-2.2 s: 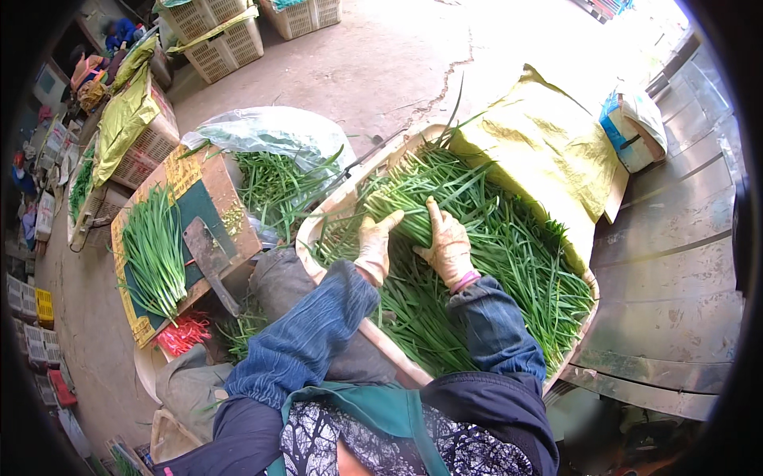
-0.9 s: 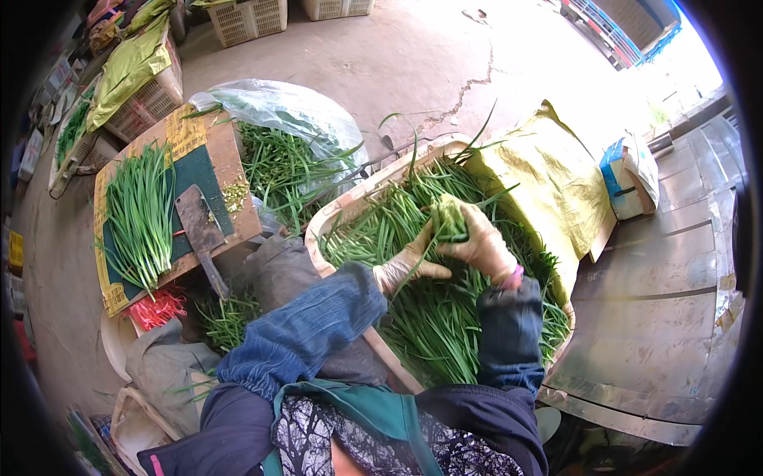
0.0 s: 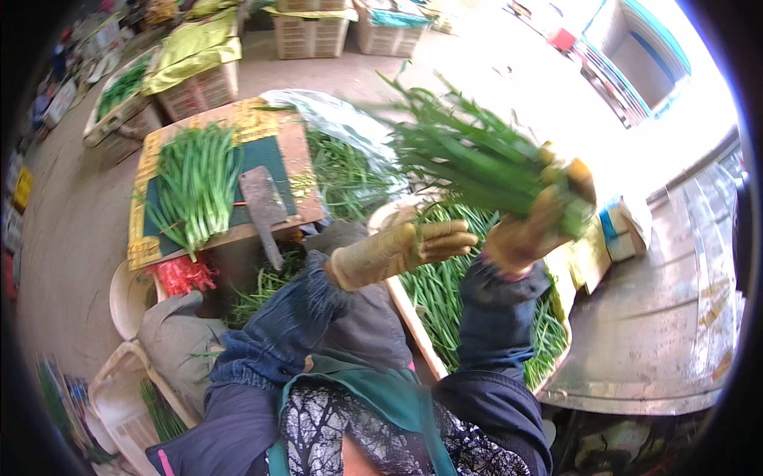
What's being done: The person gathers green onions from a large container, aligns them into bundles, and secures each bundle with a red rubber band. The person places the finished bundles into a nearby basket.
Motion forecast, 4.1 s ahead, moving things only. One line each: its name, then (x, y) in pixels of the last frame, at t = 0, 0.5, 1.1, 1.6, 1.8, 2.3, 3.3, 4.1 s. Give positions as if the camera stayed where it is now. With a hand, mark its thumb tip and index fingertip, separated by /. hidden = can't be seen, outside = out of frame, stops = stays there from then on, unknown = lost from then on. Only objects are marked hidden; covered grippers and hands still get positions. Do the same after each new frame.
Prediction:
bunch of green onions: (495, 164) (250, 207) (247, 144) (227, 134) (202, 146) (174, 205) (126, 298) (141, 298)
left hand: (406, 223)/(460, 226) (252, 230)/(285, 216) (260, 241)/(258, 196) (242, 173)/(233, 135) (221, 171)/(223, 144) (194, 218)/(194, 209) (55, 282)/(60, 278) (73, 279)/(78, 272)
right hand: (548, 191)/(560, 166) (287, 309)/(261, 300) (237, 164)/(240, 146) (209, 162)/(213, 145) (180, 153)/(189, 137) (185, 254)/(184, 187) (231, 275)/(222, 272) (223, 296)/(215, 281)

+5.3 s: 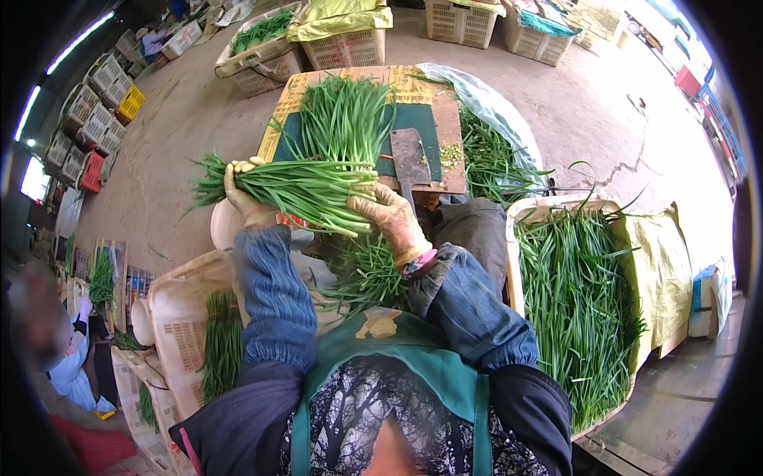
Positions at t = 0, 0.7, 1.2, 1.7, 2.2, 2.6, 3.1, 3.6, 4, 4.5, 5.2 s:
bunch of green onions: (292, 190) (281, 188) (303, 191) (284, 195) (299, 199) (303, 199) (290, 200) (294, 190) (307, 194) (285, 179) (285, 180)
left hand: (231, 163)/(236, 169) (215, 166)/(221, 173) (246, 159)/(250, 163) (220, 161)/(224, 167) (241, 159)/(244, 167) (242, 161)/(244, 166) (222, 165)/(224, 167) (223, 172)/(224, 174) (235, 166)/(239, 172) (215, 174)/(223, 178) (216, 171)/(224, 175)
right hand: (354, 199)/(352, 189) (400, 212)/(397, 189) (371, 206)/(368, 197) (389, 209)/(386, 182) (403, 216)/(401, 203) (393, 205)/(389, 204) (390, 226)/(391, 221) (353, 232)/(341, 223) (379, 258)/(375, 269) (382, 240)/(374, 216) (390, 300)/(386, 287)

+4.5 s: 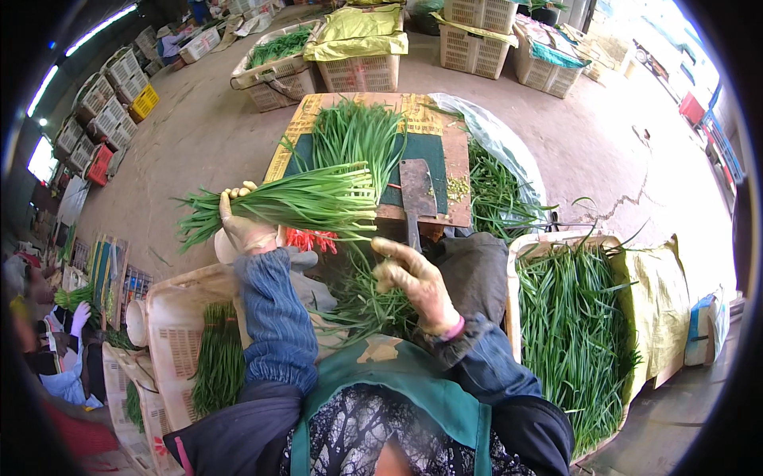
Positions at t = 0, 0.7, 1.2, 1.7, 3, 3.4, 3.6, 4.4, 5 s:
bunch of green onions: (292, 202) (292, 204) (306, 205) (293, 202) (284, 210) (301, 210) (299, 211) (282, 216) (300, 223)
left hand: (223, 192)/(231, 197) (225, 189)/(233, 194) (239, 187)/(246, 192) (222, 195)/(227, 200) (227, 200)/(230, 201) (240, 194)/(242, 196) (239, 192)/(242, 195) (225, 196)/(230, 200) (240, 187)/(245, 191)
right hand: (386, 272)/(379, 247) (390, 329)/(387, 316) (371, 240)/(371, 228) (379, 321)/(377, 316) (373, 252)/(362, 244) (344, 243)/(331, 239) (359, 251)/(352, 248) (397, 259)/(395, 253) (372, 262)/(371, 258)

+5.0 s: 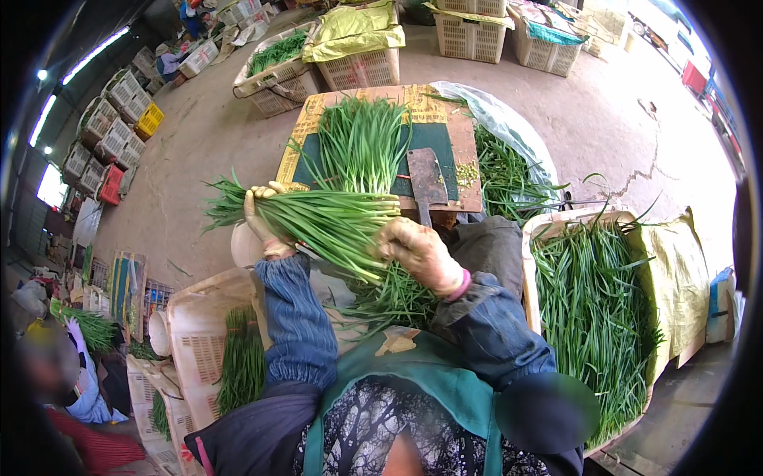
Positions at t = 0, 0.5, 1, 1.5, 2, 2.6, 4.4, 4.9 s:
bunch of green onions: (312, 220) (291, 216) (308, 222) (301, 223) (291, 206) (298, 197) (312, 196) (300, 193)
left hand: (251, 189)/(256, 193) (229, 198)/(233, 201) (245, 186)/(249, 193) (240, 187)/(243, 192) (232, 191)/(236, 195) (233, 192)/(238, 194) (258, 175)/(266, 179) (256, 158)/(261, 167)
right hand: (384, 252)/(384, 248) (430, 266)/(426, 257) (378, 216)/(371, 211) (405, 233)/(404, 216) (426, 250)/(425, 248) (391, 249)/(383, 248) (385, 222)/(380, 223) (417, 274)/(410, 279)

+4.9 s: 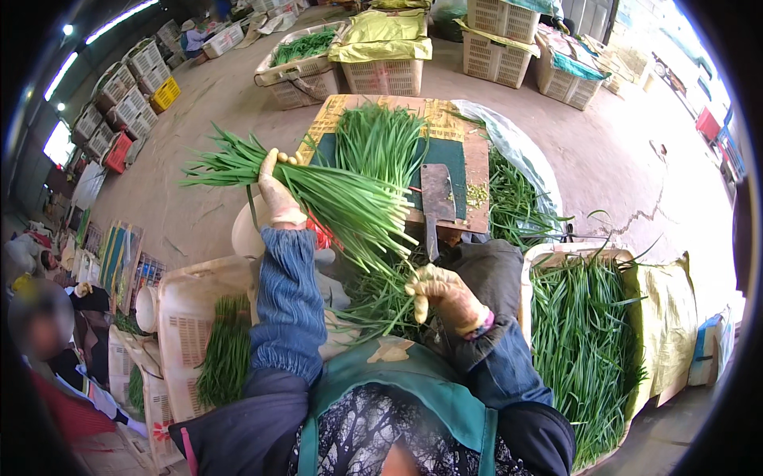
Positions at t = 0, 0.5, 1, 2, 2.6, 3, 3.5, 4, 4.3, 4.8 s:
bunch of green onions: (312, 190) (257, 146) (420, 259) (428, 263) (425, 266) (427, 272) (431, 271) (406, 276) (406, 279) (406, 285)
left hand: (273, 149)/(277, 158) (221, 116)/(226, 121) (443, 289)/(459, 281) (394, 226)/(387, 212) (391, 212)/(385, 212) (382, 208)/(385, 207) (323, 218)/(319, 202) (392, 231)/(404, 208) (379, 239)/(396, 211) (383, 249)/(415, 206)
right hand: (419, 286)/(412, 290) (406, 337)/(401, 321) (436, 208)/(385, 219) (426, 267)/(407, 251) (421, 274)/(407, 261) (423, 272)/(408, 260) (428, 277)/(418, 261) (409, 278)/(412, 243) (430, 252)/(420, 246) (431, 246)/(436, 234)

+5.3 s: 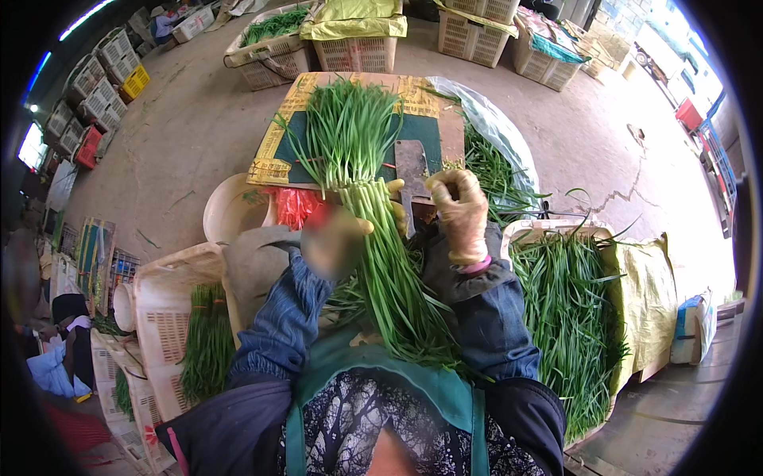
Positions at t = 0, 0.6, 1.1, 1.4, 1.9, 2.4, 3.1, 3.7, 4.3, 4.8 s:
bunch of green onions: (387, 271) (335, 196) (325, 164) (418, 221) (386, 92) (351, 132) (359, 134) (375, 132) stops
left hand: (368, 229)/(397, 187) (261, 143)/(262, 125) (267, 141)/(256, 126) (434, 276)/(449, 266) (315, 180)/(314, 172) (327, 164)/(320, 157) (340, 137)/(324, 137) (361, 105)/(357, 93) (543, 229)/(554, 219) (570, 354)/(603, 331)
right hand: (432, 185)/(434, 182) (485, 199)/(482, 186) (355, 280)/(335, 251) (457, 211)/(398, 206) (362, 107)/(377, 99) (344, 145)/(370, 122) (374, 138)/(381, 128) (541, 355)/(549, 344) (532, 438)/(572, 426) (572, 429)/(584, 419)

